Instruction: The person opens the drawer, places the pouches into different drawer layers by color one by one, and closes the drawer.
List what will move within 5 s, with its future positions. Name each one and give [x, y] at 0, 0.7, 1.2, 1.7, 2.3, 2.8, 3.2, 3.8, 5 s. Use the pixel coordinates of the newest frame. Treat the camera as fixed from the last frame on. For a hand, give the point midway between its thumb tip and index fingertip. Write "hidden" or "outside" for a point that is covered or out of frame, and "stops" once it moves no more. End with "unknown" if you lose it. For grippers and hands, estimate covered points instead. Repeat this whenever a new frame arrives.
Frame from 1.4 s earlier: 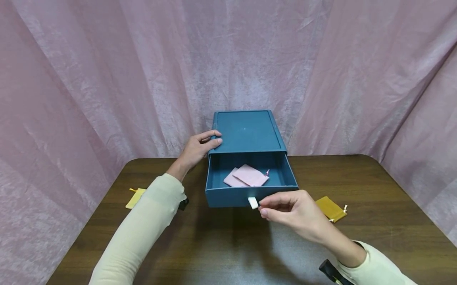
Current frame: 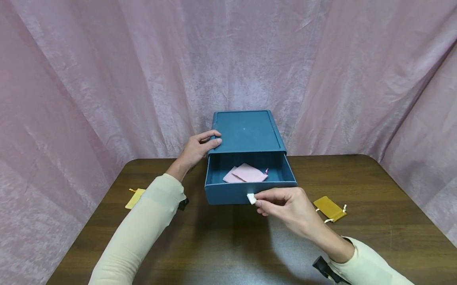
teal drawer with white pull tab: [251, 193] [251, 189] [249, 185] [249, 181] [249, 177] [248, 174] [248, 171] [248, 168] [247, 163]
right hand: [252, 202] [251, 196] [250, 192] [251, 188] [251, 183] [249, 179] [249, 177] [249, 173] [247, 167]

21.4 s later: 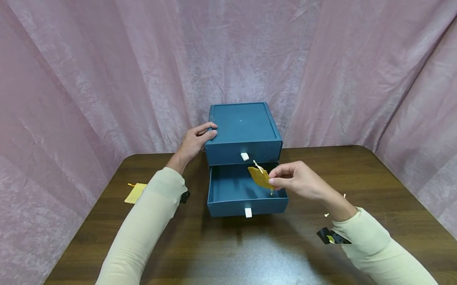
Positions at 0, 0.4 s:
mustard drawstring pouch: [261, 178] [256, 187]

